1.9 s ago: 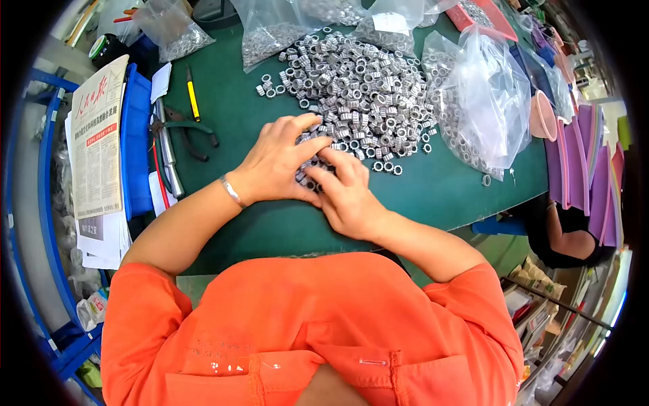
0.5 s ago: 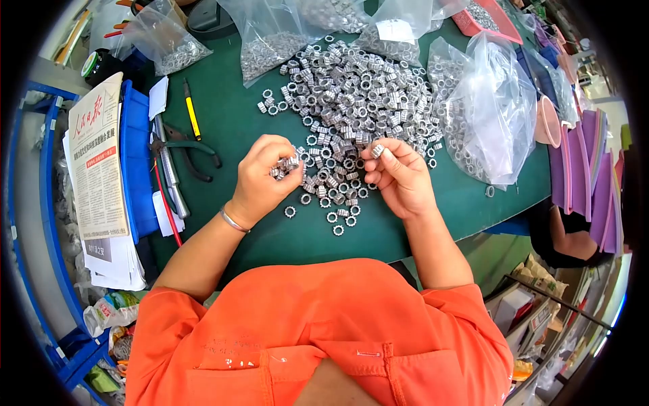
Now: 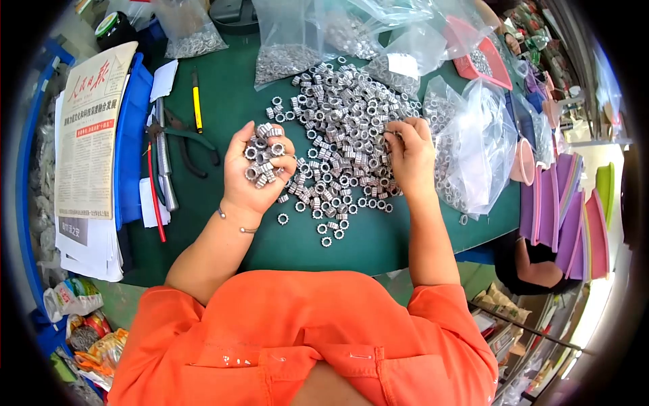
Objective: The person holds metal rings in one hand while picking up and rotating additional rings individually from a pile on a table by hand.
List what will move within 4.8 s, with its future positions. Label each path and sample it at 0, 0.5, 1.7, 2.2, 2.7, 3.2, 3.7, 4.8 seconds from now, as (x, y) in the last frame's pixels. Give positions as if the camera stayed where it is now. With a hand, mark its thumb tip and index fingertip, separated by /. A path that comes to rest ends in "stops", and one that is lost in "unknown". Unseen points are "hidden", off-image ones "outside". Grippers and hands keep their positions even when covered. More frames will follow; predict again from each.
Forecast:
handful of metal rings: (264, 155) (262, 161) (220, 160) (226, 162) (228, 164) (230, 164) hidden (225, 162)
ribbed metal ring: hidden hidden hidden (286, 154) (297, 164) (295, 168) (295, 168) hidden
left hand: (252, 123)/(269, 129) (243, 132)/(268, 132) (201, 135)/(214, 136) (208, 137)/(218, 140) stops
right hand: (391, 134)/(394, 127) (328, 171)/(326, 153) (285, 143)/(282, 138) (290, 152)/(282, 148) (305, 156)/(296, 158) (300, 165)/(288, 157) (297, 172)/(295, 165) (275, 173)/(279, 162)

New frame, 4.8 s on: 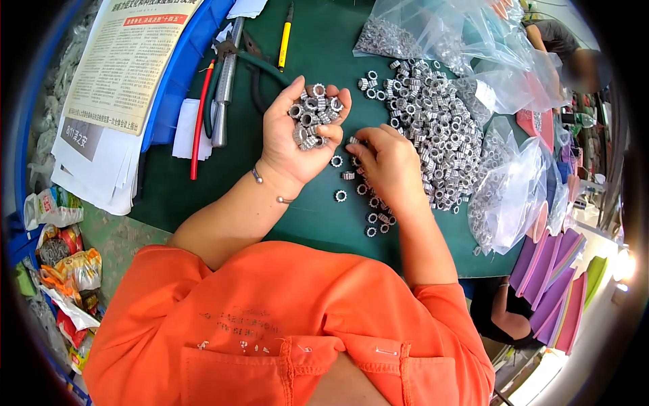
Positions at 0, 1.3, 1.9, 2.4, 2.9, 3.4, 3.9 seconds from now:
handful of metal rings: (314, 117) (338, 135) (345, 143) (342, 138) stops
ribbed metal ring: (353, 142) (383, 159) hidden hidden hidden hidden hidden
ribbed metal ring: hidden hidden hidden (352, 160) (375, 154) (383, 155) hidden
left hand: (298, 78)/(319, 86) (327, 99)/(349, 109) (335, 104)/(365, 112) (330, 102)/(361, 109) (326, 99)/(359, 107) (326, 99)/(352, 106) (326, 97)/(352, 105)
right hand: (356, 148)/(364, 139) (394, 150)/(380, 151) (376, 164)/(373, 154) (354, 167)/(365, 154) (386, 153)/(376, 141) (393, 154)/(384, 143) (350, 169)/(356, 148)

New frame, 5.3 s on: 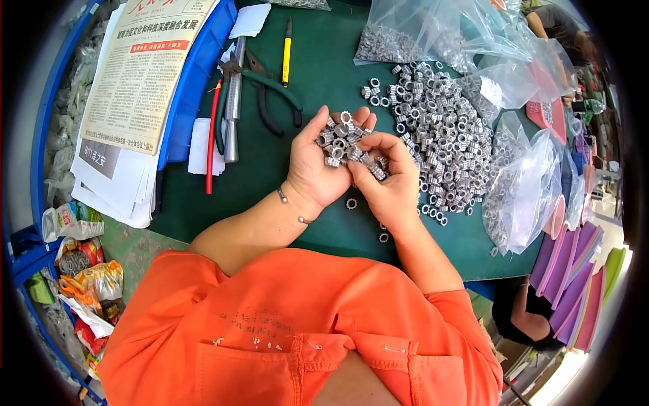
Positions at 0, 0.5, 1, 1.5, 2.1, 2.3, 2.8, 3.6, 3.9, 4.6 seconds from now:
ribbed metal ring: hidden hidden hidden hidden hidden hidden hidden (345, 173) (344, 169) (364, 168)
right hand: (353, 165)/(364, 145) (349, 170)/(353, 155) (369, 162)/(369, 150) (352, 171)/(361, 160) (405, 165)/(396, 156) (355, 164)/(351, 149) (351, 172)/(366, 154) (351, 177)/(350, 167) (343, 178)/(355, 162) (369, 169)/(362, 158)

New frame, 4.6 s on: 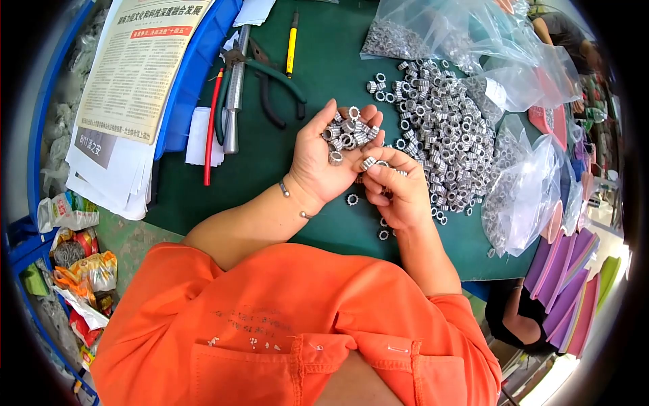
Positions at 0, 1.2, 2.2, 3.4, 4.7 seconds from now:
handful of metal rings: (348, 133) (367, 148) (363, 149) hidden (365, 149)
left hand: (329, 101)/(360, 107) (355, 118)/(371, 124) (361, 113)/(395, 119) unknown
right hand: (373, 165)/(367, 153) (492, 185)/(487, 181) (392, 148)/(397, 138) (430, 159)/(429, 142) (398, 146)/(398, 130)

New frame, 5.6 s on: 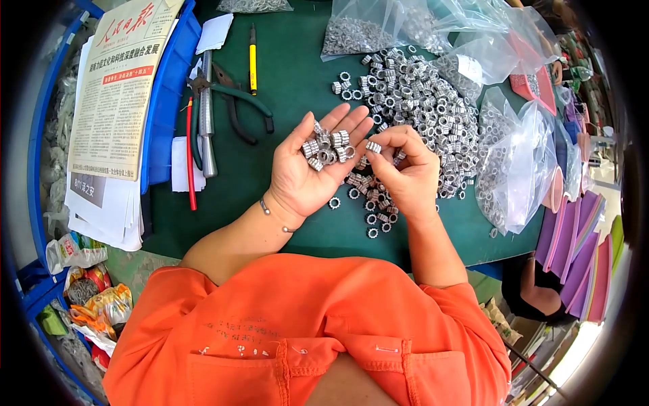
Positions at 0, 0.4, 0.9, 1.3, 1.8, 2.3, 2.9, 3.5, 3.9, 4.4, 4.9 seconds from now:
handful of metal rings: (328, 147) (331, 150) (328, 148) (324, 146) (324, 145) (321, 145) stops
ribbed metal ring: (373, 147) (366, 149) (395, 150) hidden hidden hidden hidden hidden hidden hidden hidden
right hand: (370, 153)/(373, 142) (368, 153)/(369, 141) (389, 147)/(386, 130) (354, 164)/(360, 152) (344, 162)/(351, 151) (366, 141)/(365, 136) (375, 154)/(372, 137) (347, 150)/(348, 136) (364, 155)/(362, 140) (329, 166)/(322, 149) (351, 153)/(351, 145)

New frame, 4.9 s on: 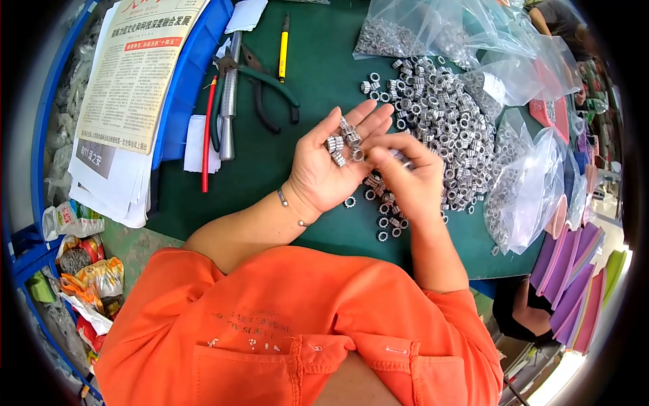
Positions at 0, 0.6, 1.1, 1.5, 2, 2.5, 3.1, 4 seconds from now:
handful of metal rings: (344, 143) (340, 147) (339, 147) (351, 156) (355, 159) (351, 154) (352, 151) (356, 156)
left hand: (334, 107)/(372, 101) (335, 107)/(376, 102) (335, 107)/(378, 100) (365, 131)/(377, 128) (363, 121)/(378, 136) (370, 131)/(378, 137) (342, 108)/(382, 114) (376, 140)/(379, 138)
right hand: (376, 155)/(378, 147) (363, 154)/(363, 139) (355, 149)/(362, 130) (375, 148)/(387, 128) (378, 148)/(387, 133) (383, 150)/(397, 139) (440, 147)/(433, 137) (388, 152)/(395, 139)

